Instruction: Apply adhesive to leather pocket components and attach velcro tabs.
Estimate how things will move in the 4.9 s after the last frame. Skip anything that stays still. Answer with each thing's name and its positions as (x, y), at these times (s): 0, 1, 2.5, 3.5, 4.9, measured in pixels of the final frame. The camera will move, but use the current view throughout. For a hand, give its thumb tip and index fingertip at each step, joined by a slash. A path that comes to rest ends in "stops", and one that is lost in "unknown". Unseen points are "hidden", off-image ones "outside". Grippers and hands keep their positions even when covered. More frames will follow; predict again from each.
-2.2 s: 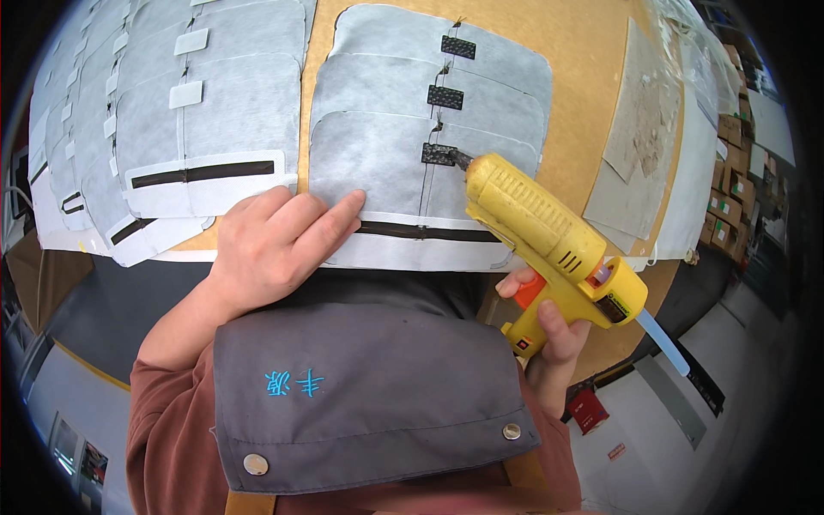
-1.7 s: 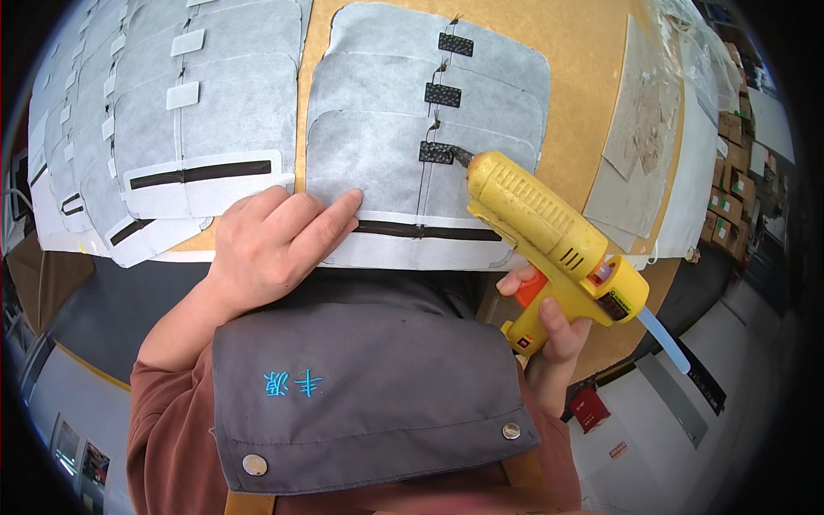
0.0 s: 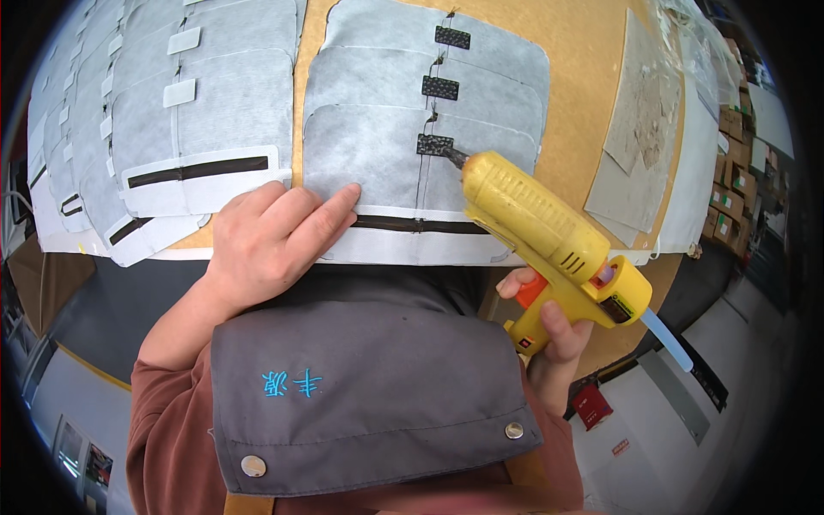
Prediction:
yellow hot glue gun: (563, 255) hidden (664, 187) (663, 220) (663, 220)
bunch of white velcro tabs: hidden hidden (282, 272) (356, 266) (391, 258)
left hand: (334, 216)/(353, 190) (331, 217)/(350, 192) (284, 210)/(345, 212) (335, 167)/(430, 186) (395, 192)/(444, 218)

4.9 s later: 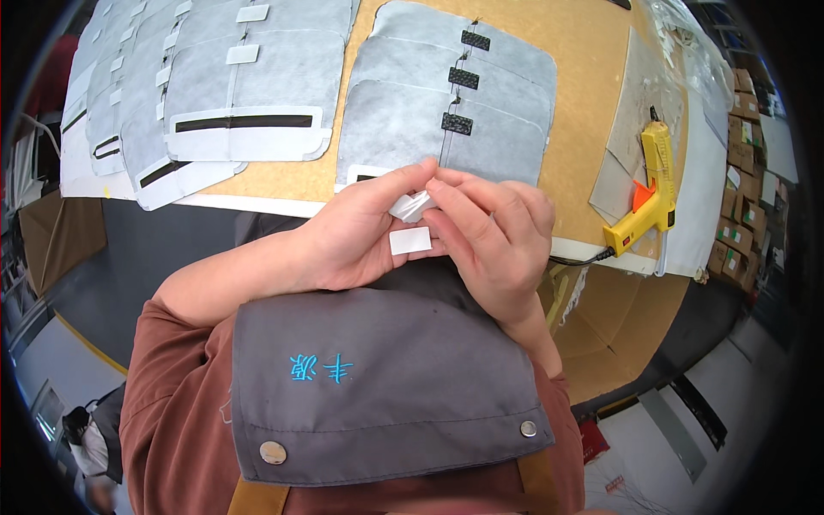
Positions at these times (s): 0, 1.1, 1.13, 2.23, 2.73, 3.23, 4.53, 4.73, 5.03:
bunch of white velcro tabs: (411, 219) (401, 239) (402, 241) (427, 235) (400, 206) (356, 159) hidden hidden hidden
white velcro tab: hidden (461, 232) (461, 232) hidden (493, 165) (444, 136) (459, 129) stops
left hand: (419, 159)/(461, 188) (441, 182)/(452, 211) (445, 187)/(454, 215) (459, 213)/(455, 227) (430, 200)/(422, 195) (398, 151)/(415, 136) (392, 158)/(445, 132) stops
right hand: (437, 212)/(439, 188) (467, 237)/(486, 230) (467, 232)/(486, 222) (464, 228)/(476, 221) (501, 177)/(516, 160) (452, 153)/(467, 156) (467, 176)/(478, 138) (460, 182)/(463, 141) (459, 183)/(461, 140)

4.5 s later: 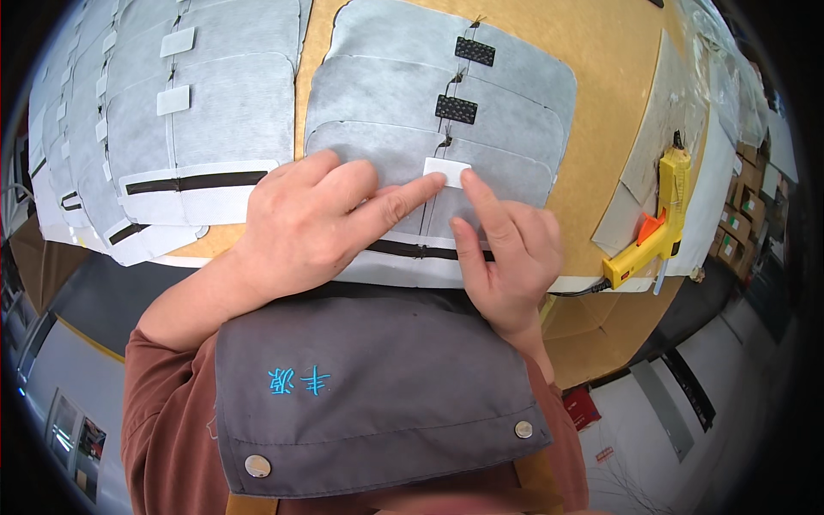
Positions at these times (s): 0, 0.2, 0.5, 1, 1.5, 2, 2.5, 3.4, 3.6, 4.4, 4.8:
yellow hot glue gun: (669, 214) (669, 214) (669, 214) (669, 214) (669, 214) (669, 214) (669, 214) (669, 214) (669, 214) (668, 207) (713, 329)
bunch of white velcro tabs: hidden hidden hidden hidden (342, 240) (305, 261) hidden hidden hidden (368, 201) (352, 213)
left hand: (367, 203)/(430, 175) (367, 205)/(432, 172) (364, 201)/(433, 169) (368, 192)/(432, 166) (349, 192)/(413, 170) (326, 219)/(353, 202) (339, 219)/(380, 201) (374, 186)/(426, 162) (384, 181)/(427, 155) (397, 182)/(425, 161) (382, 184)/(415, 168)
right hand: (456, 217)/(470, 182) (447, 222)/(452, 183) (447, 221)/(450, 180) (443, 217)/(457, 171) (451, 221)/(455, 195) (431, 217)/(422, 214) (458, 292)/(459, 277) (471, 205)/(485, 179) (605, 203)/(626, 197) (641, 229)/(644, 221) (673, 337)/(692, 301)

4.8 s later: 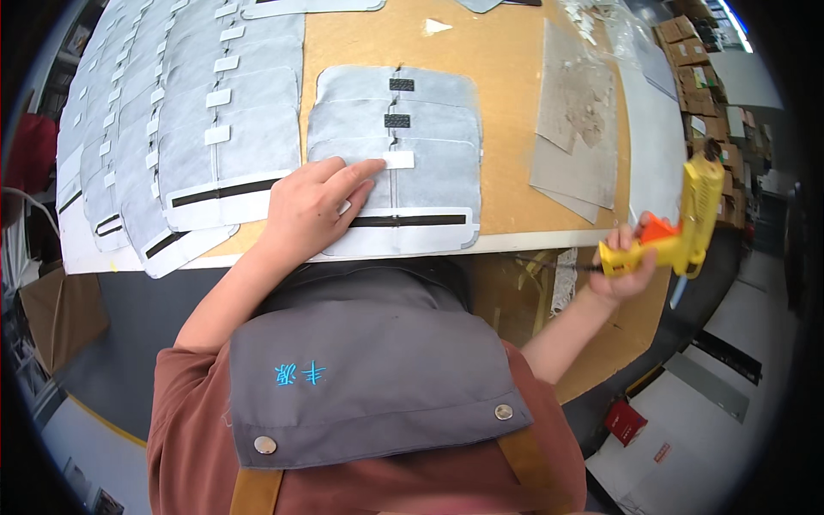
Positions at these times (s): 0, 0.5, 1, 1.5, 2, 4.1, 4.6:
yellow hot glue gun: (689, 229) (544, 177) (505, 177) (504, 179) (501, 175) (501, 185) hidden
bunch of white velcro tabs: (344, 207) (329, 194) hidden hidden hidden hidden hidden
left hand: (362, 186)/(380, 165) (339, 167)/(356, 144) stops
right hand: (653, 253)/(656, 218) (542, 238)/(519, 189) (502, 241)/(495, 191) (501, 239)/(494, 192) (497, 233)/(493, 186) (498, 242)/(497, 191) unknown

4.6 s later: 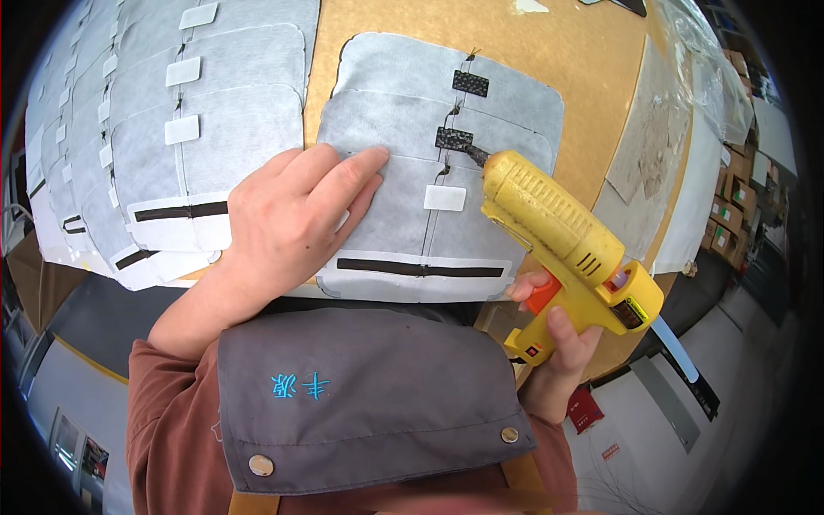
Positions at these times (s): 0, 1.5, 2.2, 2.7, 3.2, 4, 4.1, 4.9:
yellow hot glue gun: hidden (572, 244) (558, 233) (564, 246) (563, 242) (560, 242) (560, 239) (566, 249)

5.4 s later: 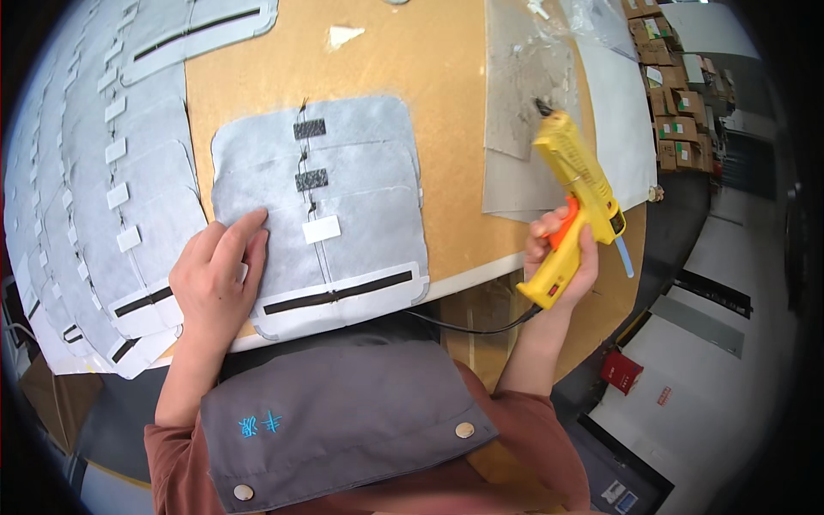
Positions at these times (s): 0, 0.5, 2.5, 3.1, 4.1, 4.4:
yellow hot glue gun: (582, 196) (580, 166) (594, 161) stops
bunch of white velcro tabs: hidden hidden (393, 311) (375, 327) (272, 258) (271, 248)
white velcro tab: hidden hidden hidden hidden (346, 204) (317, 182)
left hand: (256, 237)/(259, 219) (255, 237)/(254, 209) (390, 233)/(452, 279) (384, 269)/(407, 310) (297, 238)/(281, 236) (282, 216)/(275, 209)
right hand: (590, 228)/(564, 203) (586, 178)/(564, 168) (505, 403)/(520, 383) (395, 328)/(401, 328) (360, 214)/(377, 219) (328, 183)/(343, 190)

